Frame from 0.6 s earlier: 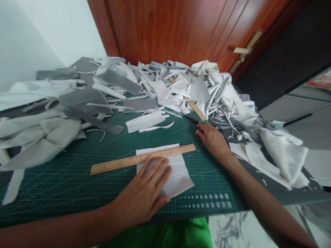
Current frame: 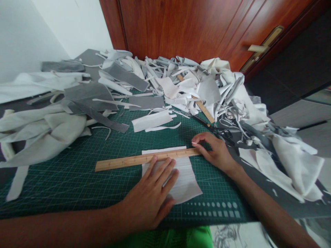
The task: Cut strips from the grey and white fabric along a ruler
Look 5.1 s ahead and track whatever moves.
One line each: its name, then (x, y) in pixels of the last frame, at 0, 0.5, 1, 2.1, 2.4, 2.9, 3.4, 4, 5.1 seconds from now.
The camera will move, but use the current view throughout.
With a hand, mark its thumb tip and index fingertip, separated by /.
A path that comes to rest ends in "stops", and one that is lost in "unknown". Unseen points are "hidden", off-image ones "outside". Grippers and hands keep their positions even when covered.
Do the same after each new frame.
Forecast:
small pink chalk: (194, 143) (183, 153) (183, 152) (148, 151) (145, 152) (145, 152) (148, 152) (152, 151) (170, 148)
right hand: (193, 145)/(194, 144) (185, 159)/(182, 158) (185, 158)/(183, 158) (148, 155)/(145, 156) (145, 156)/(143, 157) (147, 156)/(143, 157) (150, 154)/(146, 155) (153, 155)/(150, 155) (169, 152)/(168, 153)

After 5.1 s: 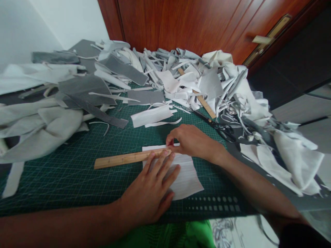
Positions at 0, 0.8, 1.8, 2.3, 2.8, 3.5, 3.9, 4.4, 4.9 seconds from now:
wooden ruler: (148, 156) (149, 155) (150, 155) (151, 154) (150, 156) (149, 162) (149, 163) (143, 162) (129, 161)
white fabric rectangle: (170, 174) (170, 173) (170, 173) (168, 174) (167, 176) (168, 178) (169, 178) (163, 179) (150, 178)
small pink chalk: (170, 143) (183, 141) (192, 127) stops
black tailor scissors: (211, 121) (211, 121) (211, 121) (211, 120) (210, 120) (218, 125) (241, 126) (216, 134) (197, 140)
left hand: (176, 194)/(180, 168) (176, 194)/(179, 168) (176, 195)/(179, 168) (167, 149)/(172, 144) (163, 156)/(167, 150) (164, 154)/(166, 151) (171, 147)/(167, 152) (167, 147)/(162, 152) (157, 144)/(155, 149)
right hand: (170, 147)/(168, 148) (184, 145)/(180, 146) (192, 131)/(190, 132) (216, 127)/(215, 123) (224, 132)/(223, 127) (232, 135)/(234, 135) (254, 135)/(253, 135) (228, 139)/(225, 130) (213, 140)/(210, 134)

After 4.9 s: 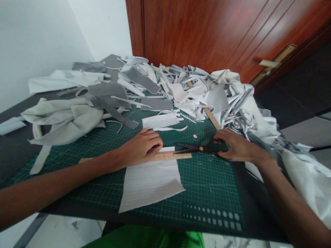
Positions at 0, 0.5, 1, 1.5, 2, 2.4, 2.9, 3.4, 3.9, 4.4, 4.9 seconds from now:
black tailor scissors: (201, 148) (193, 148) (190, 148) (187, 149) (186, 149) (187, 149) stops
right hand: (217, 151)/(215, 144) (207, 149)/(206, 142) (204, 150)/(203, 143) (200, 153)/(204, 146) (199, 153)/(204, 147) (201, 152)/(207, 148) (201, 152)/(207, 148) (202, 152)/(209, 149) stops

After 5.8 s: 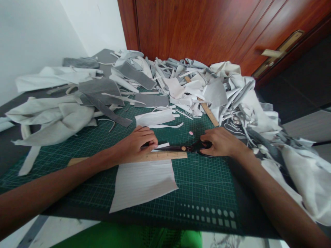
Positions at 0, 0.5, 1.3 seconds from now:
black tailor scissors: (184, 148) (182, 148) (171, 147)
right hand: (200, 149)/(207, 147) (197, 150)/(205, 148) (187, 150)/(191, 145)

